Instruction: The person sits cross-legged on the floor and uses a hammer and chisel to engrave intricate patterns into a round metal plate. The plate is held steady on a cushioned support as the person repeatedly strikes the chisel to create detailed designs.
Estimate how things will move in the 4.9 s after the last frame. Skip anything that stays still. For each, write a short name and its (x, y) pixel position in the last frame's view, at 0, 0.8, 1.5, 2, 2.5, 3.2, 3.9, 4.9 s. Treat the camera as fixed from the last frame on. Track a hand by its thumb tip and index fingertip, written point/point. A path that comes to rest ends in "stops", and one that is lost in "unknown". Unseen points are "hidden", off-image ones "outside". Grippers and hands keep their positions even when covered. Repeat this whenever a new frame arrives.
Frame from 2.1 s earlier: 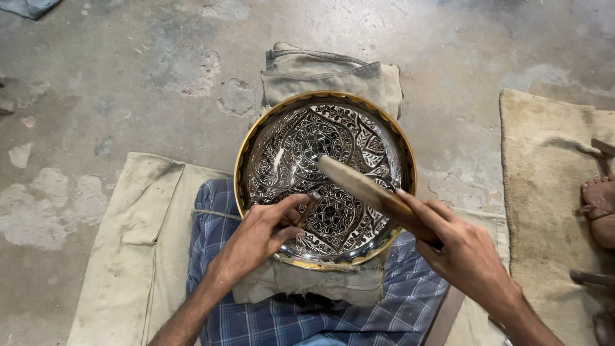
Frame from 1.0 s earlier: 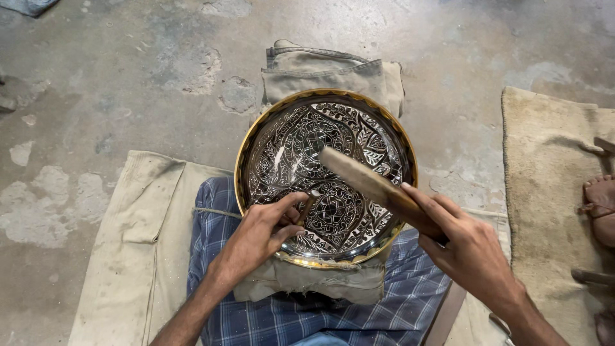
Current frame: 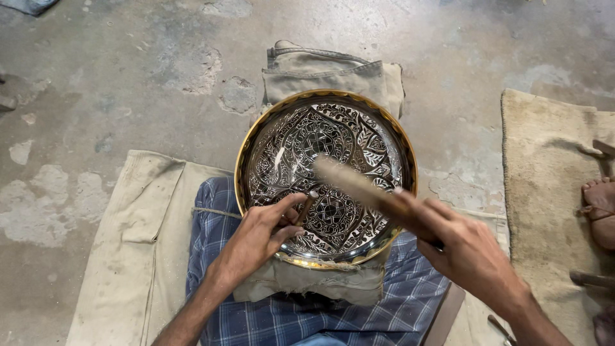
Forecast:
wooden mallet stick: (386, 202) (384, 198) (385, 194) (387, 187) (383, 195) (384, 189) (384, 206) (385, 182)
right hand: (417, 246)/(401, 193) (413, 240)/(404, 186) (415, 234)/(403, 183) (412, 238)/(405, 179) (409, 240)/(397, 188) (409, 231)/(401, 177) (411, 236)/(388, 187) (410, 228)/(403, 172)

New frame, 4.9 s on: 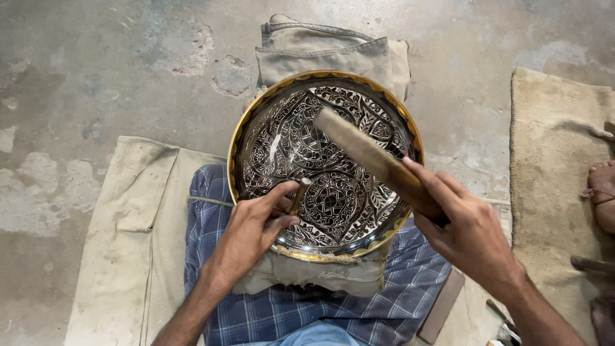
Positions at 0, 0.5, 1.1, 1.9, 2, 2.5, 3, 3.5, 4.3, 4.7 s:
wooden mallet stick: (390, 172) (390, 167) (392, 171) (387, 172) (388, 197) (388, 198) (383, 184) (384, 171) (382, 198) (384, 181)
right hand: (415, 221)/(410, 162) (407, 213)/(410, 157) (421, 216)/(414, 162) (409, 225)/(404, 164) (414, 232)/(391, 179) (414, 234)/(392, 177) (408, 223)/(395, 170) (406, 215)/(399, 157) (415, 235)/(381, 176) (413, 224)/(396, 167)

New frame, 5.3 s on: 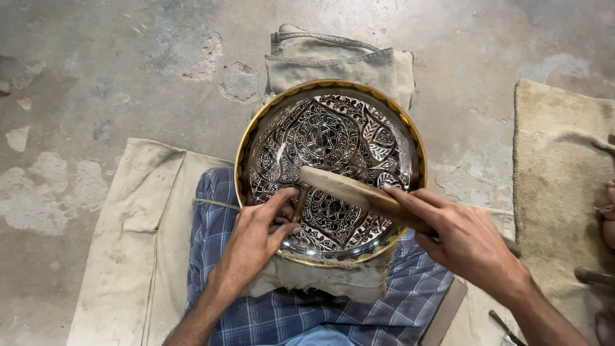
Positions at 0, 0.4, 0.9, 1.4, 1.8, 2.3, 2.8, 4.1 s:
wooden mallet stick: (386, 205) (389, 177) (384, 192) (385, 204) (387, 183) (384, 205) (386, 181) (385, 210)
right hand: (418, 239)/(389, 188) (407, 222)/(405, 173) (412, 234)/(387, 185) (415, 243)/(388, 188) (412, 229)/(400, 172) (416, 244)/(387, 188) (410, 235)/(400, 173) (417, 252)/(393, 192)

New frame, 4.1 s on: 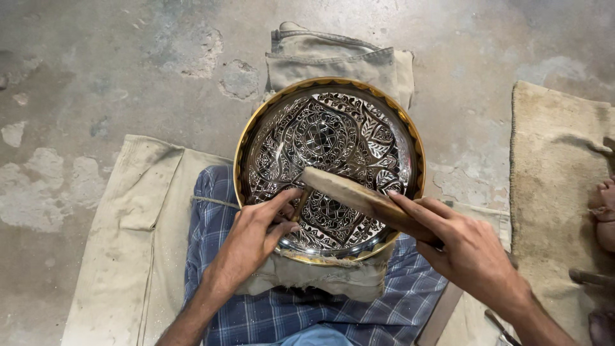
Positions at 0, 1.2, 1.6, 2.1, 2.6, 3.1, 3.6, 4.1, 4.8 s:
wooden mallet stick: (384, 209) (395, 192) (382, 188) (378, 196) (381, 200) (386, 181) (382, 199) (383, 202) (380, 197)
small metal chisel: (301, 205) (293, 195) (301, 203) stops
left hand: (297, 226)/(302, 189) (289, 216)/(296, 185) (298, 224)/(303, 194) stops
right hand: (416, 252)/(392, 191) (415, 252)/(421, 187) (405, 239)/(410, 193) (406, 227)/(404, 181) (415, 232)/(396, 183) (411, 231)/(407, 173) (414, 237)/(396, 188) (414, 238)/(391, 185) (415, 228)/(398, 184)

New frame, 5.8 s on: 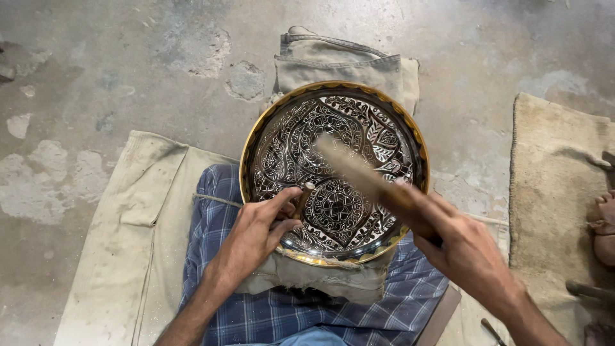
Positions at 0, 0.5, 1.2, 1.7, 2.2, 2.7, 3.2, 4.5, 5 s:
right hand: (415, 239)/(404, 183) (415, 243)/(393, 190) stops

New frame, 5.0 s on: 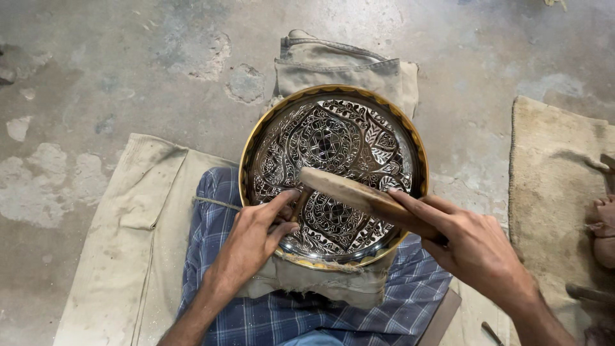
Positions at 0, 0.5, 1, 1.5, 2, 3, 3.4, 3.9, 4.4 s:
wooden mallet stick: (382, 207) (383, 205) (383, 197) (383, 196) (381, 197) (383, 193) (378, 204) (381, 192) (380, 193)
right hand: (425, 247)/(395, 189) (418, 246)/(399, 190) (411, 241)/(397, 180) (408, 238)/(412, 190) (415, 239)/(400, 185) (420, 233)/(405, 181) (414, 245)/(393, 189) (415, 235)/(402, 179) (413, 239)/(399, 181)

